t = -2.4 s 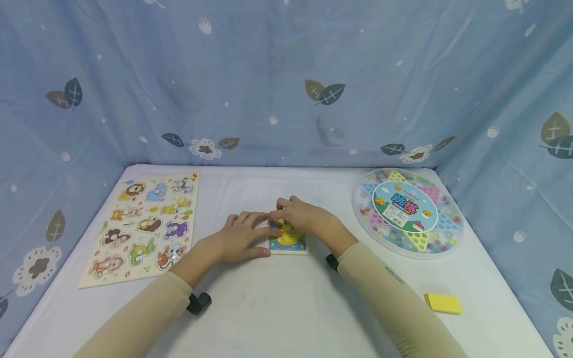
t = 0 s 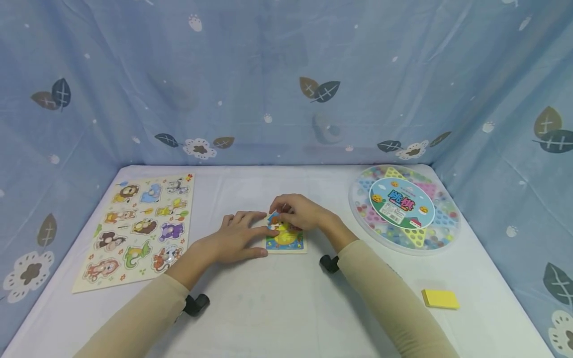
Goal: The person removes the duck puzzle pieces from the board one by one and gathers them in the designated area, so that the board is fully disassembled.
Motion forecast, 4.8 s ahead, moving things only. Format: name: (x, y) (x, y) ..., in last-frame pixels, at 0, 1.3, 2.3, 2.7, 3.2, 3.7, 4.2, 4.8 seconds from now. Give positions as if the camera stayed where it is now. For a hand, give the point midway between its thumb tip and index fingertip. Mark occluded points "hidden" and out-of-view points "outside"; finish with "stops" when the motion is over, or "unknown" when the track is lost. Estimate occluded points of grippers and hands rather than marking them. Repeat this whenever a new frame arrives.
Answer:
blue puzzle piece with orange beak: (275, 219) (306, 215) (315, 221) stops
right hand: (275, 217) (308, 212) (318, 217) (316, 218) (314, 216) (305, 214) (294, 214) (285, 218)

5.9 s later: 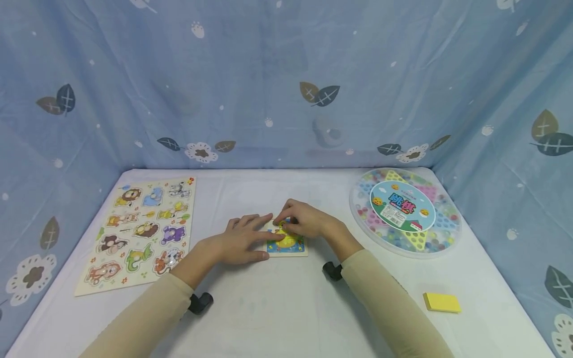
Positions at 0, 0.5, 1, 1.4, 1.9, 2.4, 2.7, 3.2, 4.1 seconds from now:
yellow duck head puzzle piece: (283, 225) (283, 224) (284, 222) (285, 223) (289, 220) (301, 220) (307, 221) (319, 223) (330, 224)
right hand: (280, 227) (280, 227) (282, 223) (285, 221) (289, 217) (303, 216) (308, 218) (319, 218) (332, 219)

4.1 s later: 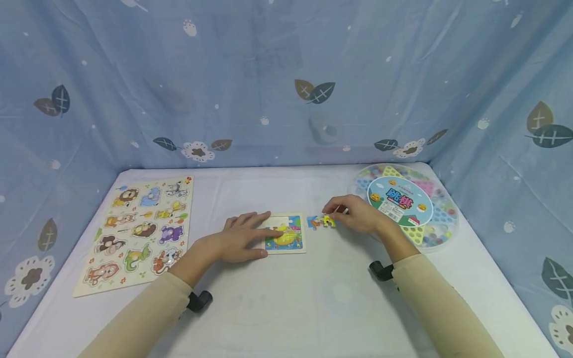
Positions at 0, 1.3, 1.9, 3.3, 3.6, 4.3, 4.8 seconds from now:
right hand: (329, 216) (318, 221) (314, 222) (294, 220) (290, 223) stops

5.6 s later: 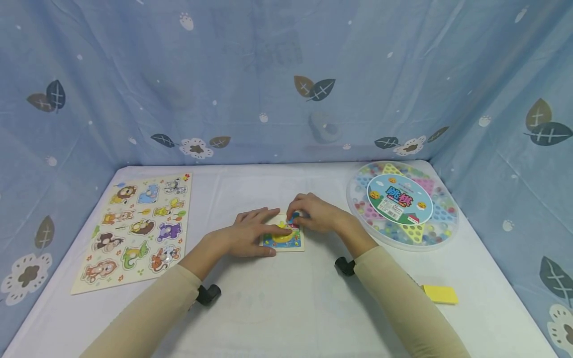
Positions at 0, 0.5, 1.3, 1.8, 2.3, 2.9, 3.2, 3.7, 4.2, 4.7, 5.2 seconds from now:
blue puzzle piece with pink patch: (295, 217) (294, 217) (299, 214) (308, 213) (320, 211) (332, 212) (336, 213) (340, 216) stops
right hand: (292, 224) (293, 222) (298, 214) (308, 213) (319, 210) (332, 212) (337, 213) (343, 214) (343, 215) (342, 219) (341, 221)

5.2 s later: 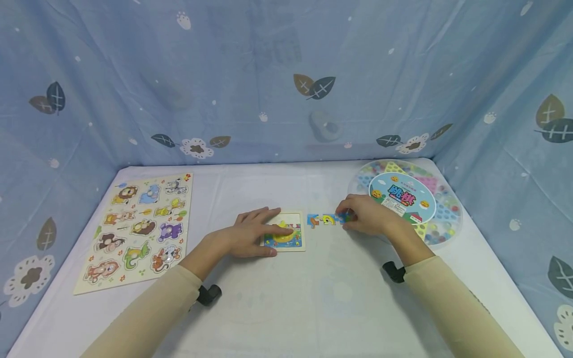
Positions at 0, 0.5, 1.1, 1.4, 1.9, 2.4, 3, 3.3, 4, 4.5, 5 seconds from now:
left hand: (285, 245) (285, 245) (286, 244) (285, 244) (280, 249) (272, 252) stops
right hand: (342, 221) (342, 220) (340, 219) (337, 218) (328, 216) (307, 215) (284, 219) (279, 221) (272, 226) stops

